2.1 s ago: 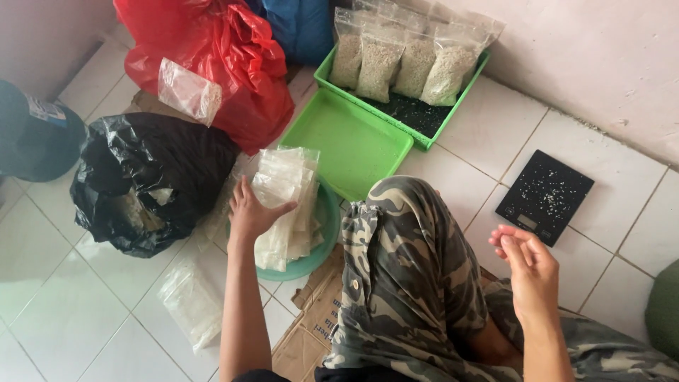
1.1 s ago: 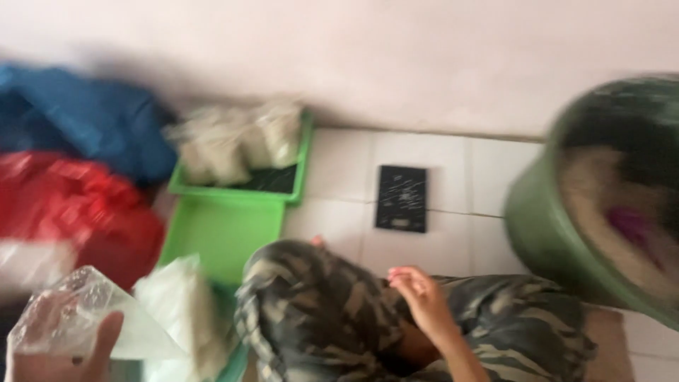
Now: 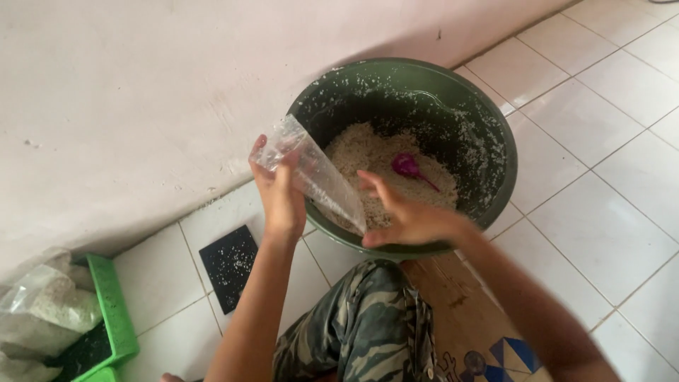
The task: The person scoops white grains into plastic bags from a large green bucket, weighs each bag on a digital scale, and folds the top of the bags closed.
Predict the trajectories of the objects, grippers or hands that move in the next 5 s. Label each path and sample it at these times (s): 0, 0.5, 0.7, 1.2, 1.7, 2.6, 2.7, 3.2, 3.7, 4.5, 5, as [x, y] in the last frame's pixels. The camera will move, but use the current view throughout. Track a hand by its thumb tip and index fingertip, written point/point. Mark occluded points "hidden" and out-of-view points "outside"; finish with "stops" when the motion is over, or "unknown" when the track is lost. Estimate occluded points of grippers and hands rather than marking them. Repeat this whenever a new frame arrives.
clear plastic bag: [311, 172] [317, 159] [322, 160] stops
purple plastic scoop: [407, 167] [405, 166] [405, 165] [402, 163] [408, 148] [407, 119] [408, 122] [411, 132] [412, 135] [401, 140] [401, 153]
left hand: [297, 159]/[260, 139] [338, 164]/[286, 128] [341, 168]/[292, 129] [339, 165]/[289, 129] [340, 162]/[290, 128] [341, 160]/[292, 126] stops
right hand: [359, 246]/[360, 173] [412, 181]/[421, 168] [414, 187]/[418, 171] [415, 182]/[414, 167] [420, 159]/[424, 157] [425, 133]/[427, 138] [426, 135]/[428, 139] [428, 143]/[429, 149] [429, 147]/[431, 151] [418, 151]/[419, 152] [410, 156]/[413, 163]

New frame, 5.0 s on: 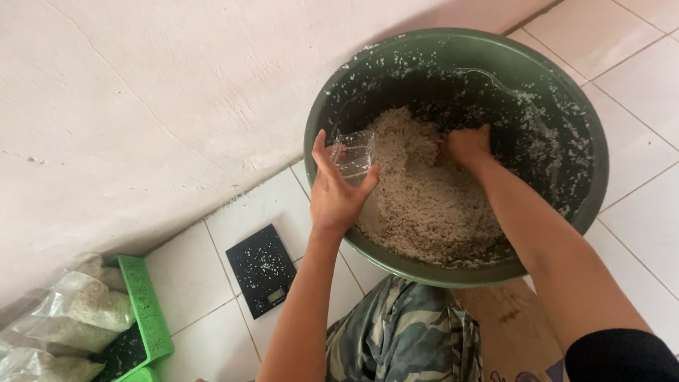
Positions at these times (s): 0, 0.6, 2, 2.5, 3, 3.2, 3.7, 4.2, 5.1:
clear plastic bag: [355, 162] [355, 162] [355, 159] [358, 158] [363, 157] [380, 133] [406, 118] [413, 120] [415, 121]
purple plastic scoop: [442, 143] [426, 146] [381, 174] [384, 161] [411, 124] [431, 110] [448, 95] [433, 110] [421, 119]
left hand: [377, 170]/[322, 133] [375, 168]/[319, 131] [380, 166]/[321, 129] [382, 173]/[323, 127] [383, 173]/[331, 123] [392, 153]/[356, 100] [408, 138]/[392, 90] [417, 147]/[396, 91] [418, 149]/[396, 91]
right hand: [453, 147]/[456, 154] [431, 145]/[441, 149] [381, 169]/[384, 174] [385, 158]/[390, 163] [431, 107]/[444, 120] [456, 96]/[464, 106] [476, 79]/[481, 87] [455, 93]/[465, 101] [439, 102]/[454, 118]

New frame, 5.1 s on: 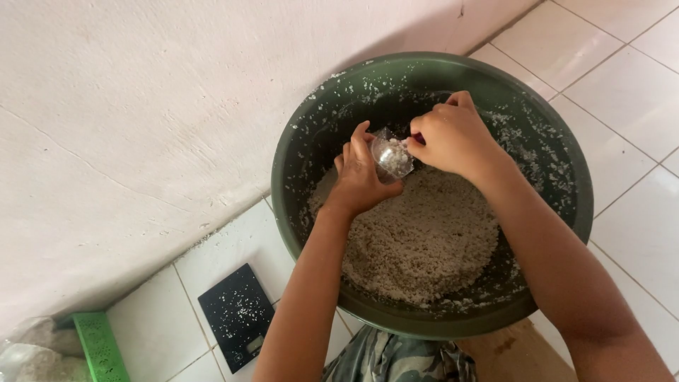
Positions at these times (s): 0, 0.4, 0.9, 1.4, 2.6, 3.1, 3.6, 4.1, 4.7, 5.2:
clear plastic bag: [390, 157] [385, 153] [378, 151] [367, 145] [367, 147] [368, 154] [377, 154] [388, 160] [358, 146] [358, 157]
purple plastic scoop: [397, 155] [391, 150] [381, 147] [416, 97] [401, 159] [413, 187] [426, 156] [408, 151] [404, 117] [425, 188]
left hand: [396, 186]/[367, 128] [395, 184]/[364, 127] [385, 177]/[354, 124] [380, 171]/[340, 119] [378, 177]/[337, 119] [378, 181]/[342, 123] [382, 183]/[355, 125] [387, 189]/[368, 128] [370, 173]/[329, 115] [380, 177]/[332, 120]
right hand: [414, 136]/[431, 152] [403, 137]/[414, 146] [398, 138]/[402, 139] [446, 89]/[452, 99] [417, 164]/[421, 166] [423, 191]/[432, 194] [451, 149]/[457, 156] [439, 144]/[441, 150] [437, 122]/[441, 122] [447, 183]/[452, 188]

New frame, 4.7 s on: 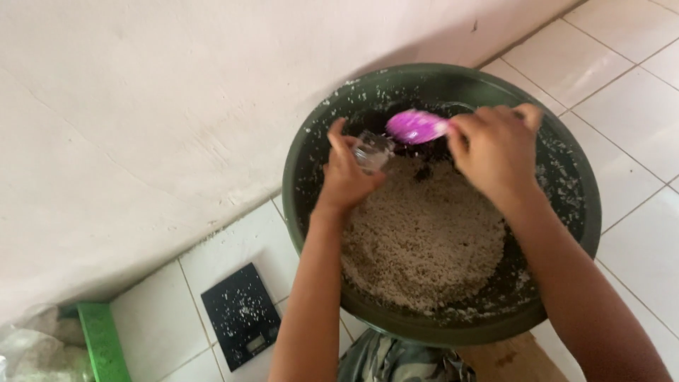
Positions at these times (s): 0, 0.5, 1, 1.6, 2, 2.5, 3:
clear plastic bag: [371, 153] [371, 164] [385, 160] [385, 153] [392, 153] [407, 158] [415, 168]
purple plastic scoop: [418, 126] [433, 197] [423, 200] [418, 208] [434, 165] [454, 140] [425, 163]
left hand: [382, 180]/[344, 121] [392, 184]/[346, 127] [404, 187]/[360, 125] [403, 178]/[362, 118] [397, 176]/[367, 120] [411, 189]/[391, 124] [414, 199]/[400, 130]
right hand: [451, 133]/[455, 133] [455, 194]/[460, 199] [425, 197]/[430, 201] [429, 198]/[430, 202] [460, 158]/[461, 164] [488, 137]/[491, 149] [451, 156]/[457, 174]

